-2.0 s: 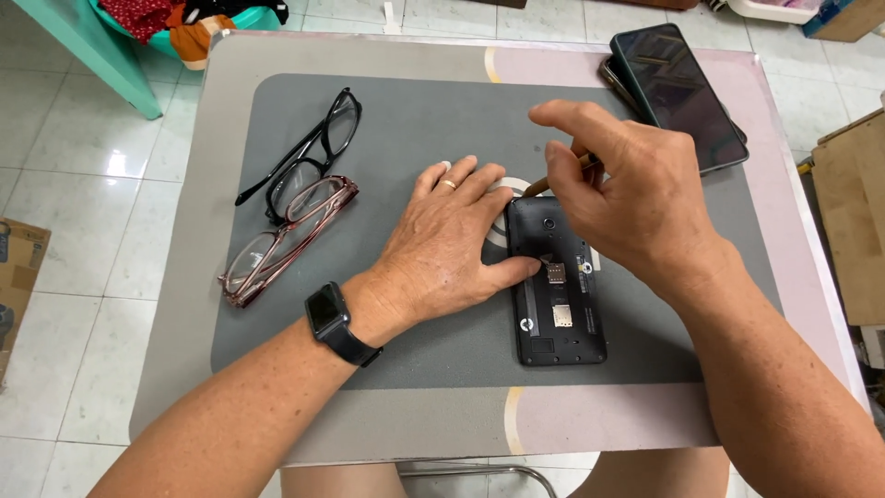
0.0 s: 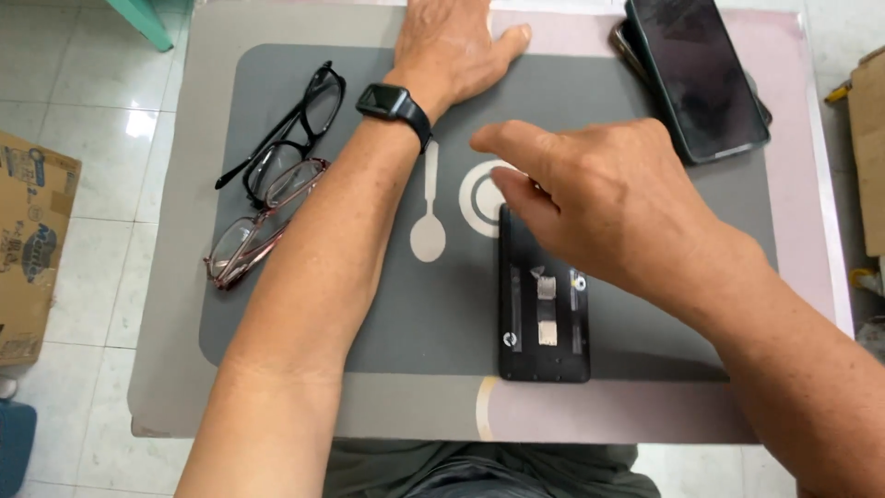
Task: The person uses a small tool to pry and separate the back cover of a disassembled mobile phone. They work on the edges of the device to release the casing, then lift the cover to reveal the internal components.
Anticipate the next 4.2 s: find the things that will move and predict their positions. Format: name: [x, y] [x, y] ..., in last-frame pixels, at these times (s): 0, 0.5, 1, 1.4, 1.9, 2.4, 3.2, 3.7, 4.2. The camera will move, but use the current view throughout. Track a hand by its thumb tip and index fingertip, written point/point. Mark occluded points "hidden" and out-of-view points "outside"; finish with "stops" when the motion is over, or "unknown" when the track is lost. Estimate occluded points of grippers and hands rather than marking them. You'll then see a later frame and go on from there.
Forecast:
small brass-colored screwdriver: hidden [535, 162] [527, 172] [526, 177] [533, 172] [516, 180] hidden hidden hidden
right hand: [513, 170]/[491, 149] [544, 166]/[475, 124] [536, 166]/[475, 153] [542, 168]/[473, 138] [544, 163]/[482, 118] [537, 175]/[469, 154] [536, 161]/[487, 147] [546, 167]/[485, 134] [548, 175]/[503, 168]

